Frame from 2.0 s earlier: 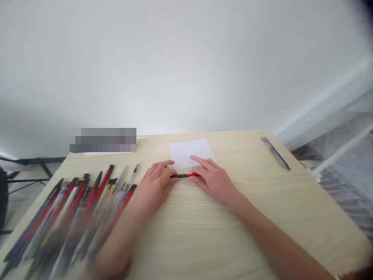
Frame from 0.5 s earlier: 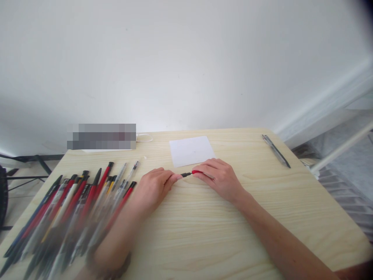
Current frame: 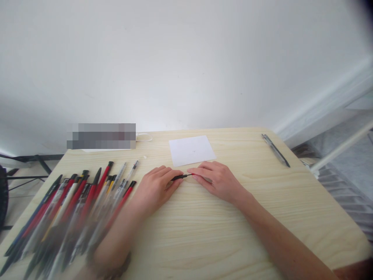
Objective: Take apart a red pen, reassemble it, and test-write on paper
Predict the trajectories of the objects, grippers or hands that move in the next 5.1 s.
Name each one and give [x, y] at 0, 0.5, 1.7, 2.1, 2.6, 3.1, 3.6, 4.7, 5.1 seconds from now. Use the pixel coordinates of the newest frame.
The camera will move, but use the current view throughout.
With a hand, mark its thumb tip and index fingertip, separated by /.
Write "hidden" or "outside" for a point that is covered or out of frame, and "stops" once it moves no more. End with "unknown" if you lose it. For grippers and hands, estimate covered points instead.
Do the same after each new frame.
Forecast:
red pen barrel with black clip: [201, 177] [209, 174] [218, 170] [217, 170] [217, 171] [221, 168] stops
black pen grip section: [179, 177] [174, 178] [170, 183] [170, 181] [169, 187] stops
thin pen ink refill: [189, 175] [190, 174] [194, 172] [194, 172] [192, 173] [195, 171] [198, 166] stops
left hand: [182, 181]/[184, 176] [177, 180]/[184, 175] [173, 184]/[176, 177] [176, 180]/[173, 176] [178, 180]/[178, 170] [178, 178]/[179, 176] [183, 184]/[185, 181] [182, 188]/[189, 187] [181, 188]/[189, 184]
right hand: [197, 177]/[189, 173] [202, 174]/[201, 176] [211, 170]/[209, 173] [210, 171]/[208, 173] [209, 172]/[208, 174] [214, 169]/[213, 172] stops

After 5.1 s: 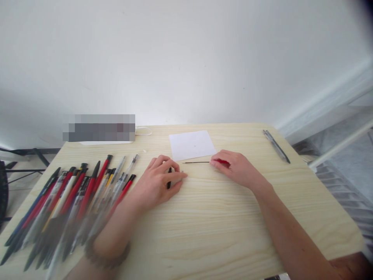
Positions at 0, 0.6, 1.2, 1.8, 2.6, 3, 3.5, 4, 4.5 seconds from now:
red pen barrel with black clip: [223, 163] [224, 163] [217, 168] [210, 179] [206, 178] [202, 171] [195, 176] [193, 171] [190, 167]
thin pen ink refill: [198, 163] [198, 163] [193, 168] [189, 178] [190, 172] [192, 180] stops
left hand: [181, 182]/[189, 178] [182, 183]/[187, 177] [178, 172]/[183, 166] [181, 174]/[186, 172] [178, 171]/[183, 165] [178, 170]/[183, 165] [189, 183]/[191, 175] [183, 175]/[188, 170] [178, 172]/[179, 168]
right hand: [215, 163]/[213, 165] [214, 164]/[213, 167] [209, 169]/[206, 170] [200, 181]/[198, 184] [198, 177]/[198, 181] [197, 176]/[193, 169] [199, 181]/[184, 158] [202, 177]/[189, 159] [201, 170]/[197, 168]

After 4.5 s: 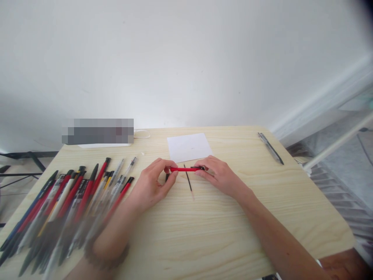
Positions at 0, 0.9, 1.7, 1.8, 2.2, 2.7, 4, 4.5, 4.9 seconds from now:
red pen barrel with black clip: [188, 169] [191, 170] [187, 177] [187, 177] [186, 175] [187, 174] [182, 173] [184, 176] [180, 181]
left hand: [175, 174]/[177, 170] [177, 172]/[180, 172] [183, 181]/[182, 186] [182, 180]/[179, 189] [182, 180]/[187, 172] [184, 181]/[188, 171] [179, 181]/[187, 173] [180, 182]/[189, 175] [181, 185]/[185, 176]
right hand: [198, 172]/[194, 170] [198, 174]/[192, 170] [193, 182]/[187, 177] [193, 182]/[186, 177] [194, 178]/[187, 171] [194, 173]/[192, 179] [199, 170]/[190, 168] [194, 176]/[192, 176] [190, 185]/[189, 183]

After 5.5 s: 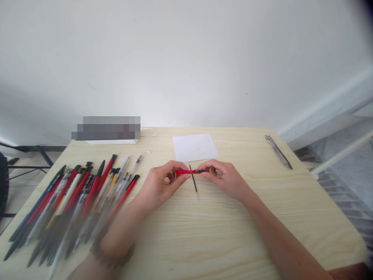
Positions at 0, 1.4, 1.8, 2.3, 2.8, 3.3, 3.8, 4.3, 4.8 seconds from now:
red pen barrel with black clip: [190, 171] [206, 176] [206, 176] [207, 162] [217, 160] [204, 171] [203, 171] [209, 172] [207, 173]
black pen grip section: hidden [172, 186] [172, 186] [172, 186] [173, 175] [172, 172] [170, 174] [170, 171] [169, 168]
left hand: [188, 176]/[186, 172] [178, 171]/[185, 168] [179, 171]/[186, 168] [174, 172]/[181, 168] [180, 179]/[175, 170] [178, 177]/[177, 170] [177, 175]/[177, 173] [175, 174]/[176, 178] [176, 169]/[178, 173]
right hand: [203, 174]/[200, 172] [205, 175]/[199, 175] [206, 176]/[199, 174] [208, 171]/[206, 171] [212, 170]/[213, 172] [193, 177]/[205, 181] [191, 179]/[199, 176] [205, 174]/[209, 180] [203, 176]/[204, 178]

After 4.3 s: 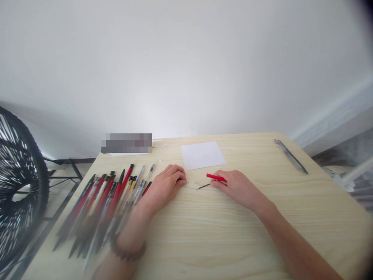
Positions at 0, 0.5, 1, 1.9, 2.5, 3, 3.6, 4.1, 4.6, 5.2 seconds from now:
red pen barrel with black clip: [217, 178] [215, 180] [216, 184] [213, 181] [213, 182] [208, 184] [213, 180] [217, 177] stops
thin pen ink refill: [205, 186] [203, 184] [206, 185] [200, 180] [200, 180] [198, 182] [200, 178] stops
left hand: [185, 180]/[186, 184] [185, 176]/[188, 179] [184, 174]/[188, 170] [189, 178]/[195, 178] [188, 179]/[195, 178] [195, 183]/[199, 182] [192, 181]/[194, 171] [177, 178]/[175, 176] [180, 176]/[189, 170] [181, 179]/[195, 174]
right hand: [213, 180]/[218, 186] [211, 182]/[213, 185] [218, 186]/[221, 191] [213, 182]/[213, 183] [213, 182]/[213, 183] [207, 184]/[206, 185] [208, 181]/[204, 182] [212, 177]/[209, 179] stops

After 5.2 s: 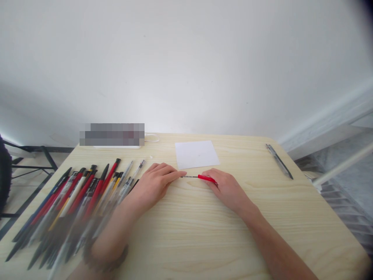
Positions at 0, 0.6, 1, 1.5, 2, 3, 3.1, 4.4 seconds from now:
red pen barrel with black clip: [208, 179] [205, 183] [214, 172] [209, 178] [204, 183] [199, 185] [199, 185] [205, 181]
black pen grip section: [180, 177] hidden hidden hidden [186, 180] [185, 183] [185, 183] [180, 179]
thin pen ink refill: [194, 177] [191, 183] [187, 175] [189, 175] [191, 180] hidden hidden hidden
left hand: [173, 178]/[188, 174] [184, 185]/[193, 182] [179, 178]/[185, 175] [179, 178]/[186, 174] [183, 183]/[191, 176] [185, 184]/[194, 177] [186, 185]/[195, 181] [189, 184]/[185, 178]
right hand: [206, 179]/[201, 180] [197, 186]/[194, 179] [219, 168]/[217, 182] [212, 173]/[220, 187] [202, 184]/[203, 183] [198, 185]/[196, 191] [198, 183]/[203, 196] [205, 182]/[201, 182]

